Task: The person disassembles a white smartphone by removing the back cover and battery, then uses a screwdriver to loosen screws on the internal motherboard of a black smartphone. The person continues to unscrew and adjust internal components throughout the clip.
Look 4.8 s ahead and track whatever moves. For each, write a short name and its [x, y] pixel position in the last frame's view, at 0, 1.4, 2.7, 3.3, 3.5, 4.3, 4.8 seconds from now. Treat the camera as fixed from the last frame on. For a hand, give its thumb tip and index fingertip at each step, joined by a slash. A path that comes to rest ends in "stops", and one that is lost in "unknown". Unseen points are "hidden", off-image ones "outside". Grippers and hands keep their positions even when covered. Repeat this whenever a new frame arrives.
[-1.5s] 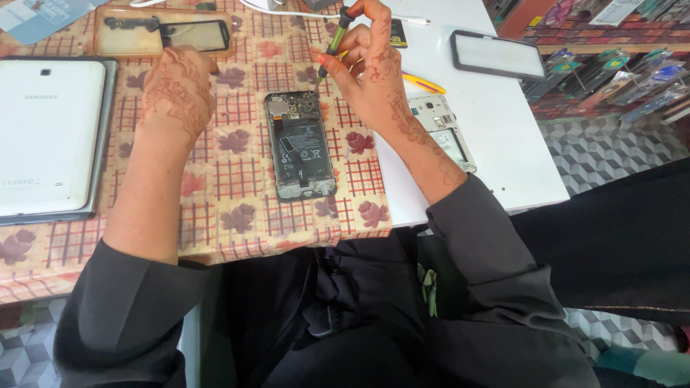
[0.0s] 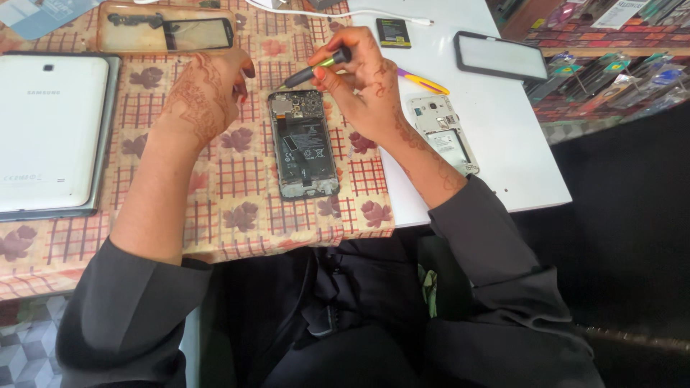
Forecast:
left hand: [228, 95]/[244, 72] [242, 100]/[257, 89] [256, 108]/[260, 94] [263, 112]/[263, 96] [263, 111]/[261, 96] [259, 102]/[268, 94] [259, 106]/[261, 95]
right hand: [318, 71]/[330, 49] [334, 70]/[335, 61] [329, 77]/[330, 66] [331, 74]/[332, 64] [333, 74]/[332, 64] [340, 66]/[341, 58] [334, 77]/[330, 65]

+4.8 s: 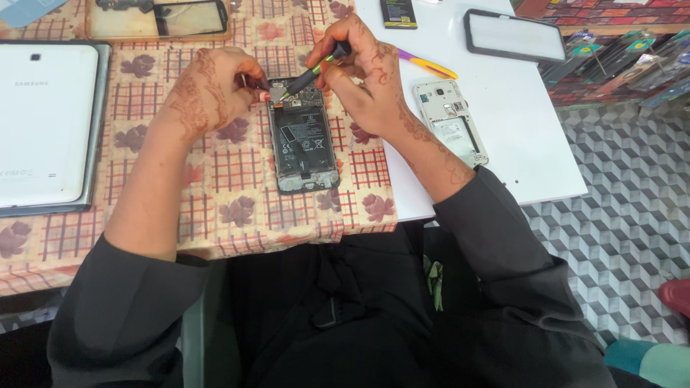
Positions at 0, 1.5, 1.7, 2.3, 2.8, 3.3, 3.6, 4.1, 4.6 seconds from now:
green and black screwdriver: [315, 71] [321, 66] [319, 67] [318, 65] [314, 70] [314, 67] [318, 55] stops
left hand: [257, 96]/[259, 84] [268, 87]/[265, 78] [274, 90]/[266, 80] [265, 84]/[261, 75] [264, 95]/[254, 78] [262, 94]/[253, 79] [259, 92]/[253, 78] [250, 88]/[250, 77] [255, 83]/[250, 78]
right hand: [333, 64]/[329, 51] [339, 56]/[339, 47] [337, 59]/[335, 49] [338, 56]/[336, 47] [330, 59]/[333, 52] [331, 59]/[330, 46] [335, 48]/[336, 32] [337, 38]/[343, 29] [335, 40]/[341, 32]

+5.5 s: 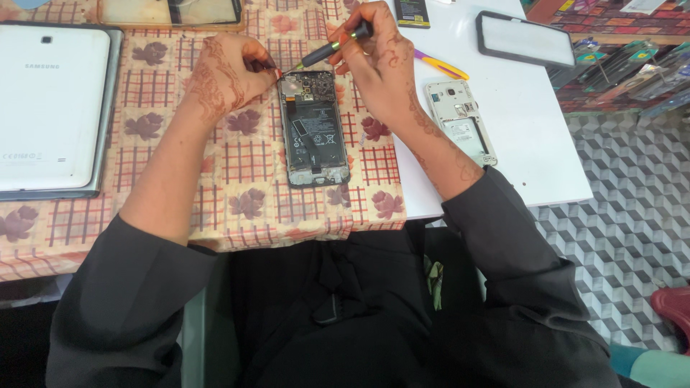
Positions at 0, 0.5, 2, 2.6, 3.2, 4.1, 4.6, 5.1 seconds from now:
green and black screwdriver: [333, 47] [303, 57] [297, 28] [298, 26] [297, 23] [294, 22] [283, 25] [278, 29]
left hand: [275, 75]/[268, 70] [272, 77]/[272, 73] [274, 77]/[274, 71] [276, 78]/[276, 73] [275, 80]/[276, 74] [235, 52]/[236, 46] [236, 67]/[232, 61] [248, 87]/[243, 71]
right hand: [346, 37]/[352, 26] [316, 57]/[308, 43] [289, 38]/outside [296, 28]/outside [292, 44]/outside [289, 39]/outside [291, 47]/outside [278, 55]/outside

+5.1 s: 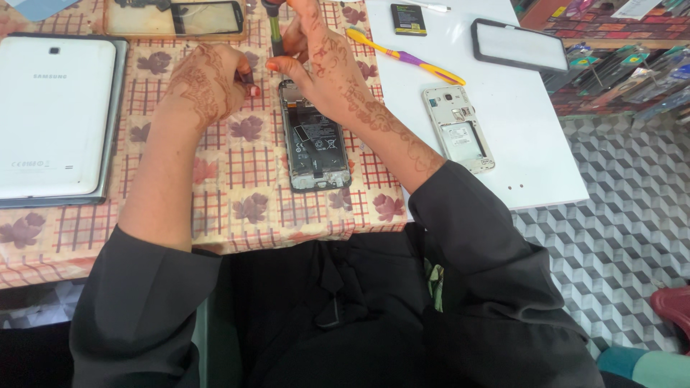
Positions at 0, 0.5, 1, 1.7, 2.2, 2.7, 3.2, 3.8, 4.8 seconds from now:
green and black screwdriver: [276, 38] [289, 33] [282, 37] [285, 49] [284, 47] [285, 49] [312, 35] [327, 35] [322, 31]
left hand: [247, 94]/[242, 79] [250, 92]/[256, 78] [247, 73]/[255, 71] [245, 87]/[252, 78] [242, 85]/[250, 75] [238, 83]/[249, 75] [275, 121]/[253, 66] [290, 173]/[284, 80] [284, 115]/[297, 59]
right hand: [277, 63]/outside [278, 62]/outside [286, 54]/outside [277, 60]/[312, 13] [278, 62]/[310, 16] [279, 61]/[309, 13] [309, 34]/outside [332, 24]/outside [332, 23]/outside

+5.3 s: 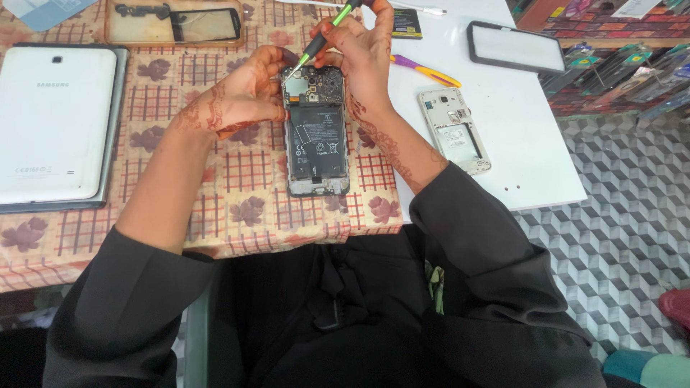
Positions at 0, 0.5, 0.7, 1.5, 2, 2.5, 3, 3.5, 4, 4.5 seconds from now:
green and black screwdriver: [326, 34] [326, 33] [332, 30] [337, 27] [319, 44] [315, 45] [314, 45] [315, 44] [318, 42] [312, 45]
left hand: [282, 116]/[296, 60] [292, 125]/[298, 64] [292, 138]/[300, 54] [292, 118]/[298, 58] [279, 126]/[306, 58] [281, 127]/[304, 56] [279, 126]/[302, 53] [279, 111]/[297, 52] [278, 104]/[297, 52] [276, 104]/[300, 54]
right hand: [334, 29]/outside [331, 28]/outside [339, 23]/outside [347, 17]/outside [325, 36]/outside [318, 38]/outside [317, 39]/outside [320, 37]/outside [326, 35]/outside [312, 42]/outside

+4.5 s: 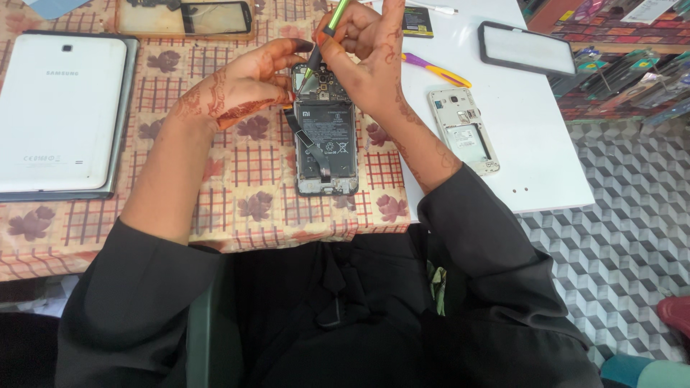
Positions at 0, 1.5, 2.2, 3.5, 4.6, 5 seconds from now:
green and black screwdriver: [325, 39] [297, 56] [291, 60] [297, 62] [300, 60] [305, 52]
left hand: [285, 98]/[311, 48] [280, 94]/[299, 51] [280, 116]/[287, 46] [281, 114]/[288, 45] [280, 117]/[289, 51] [283, 106]/[290, 55]
right hand: [324, 36]/outside [304, 58]/[314, 27] [274, 89]/[296, 22] [279, 86]/[308, 24] [282, 88]/[313, 25] [289, 68]/[320, 9]

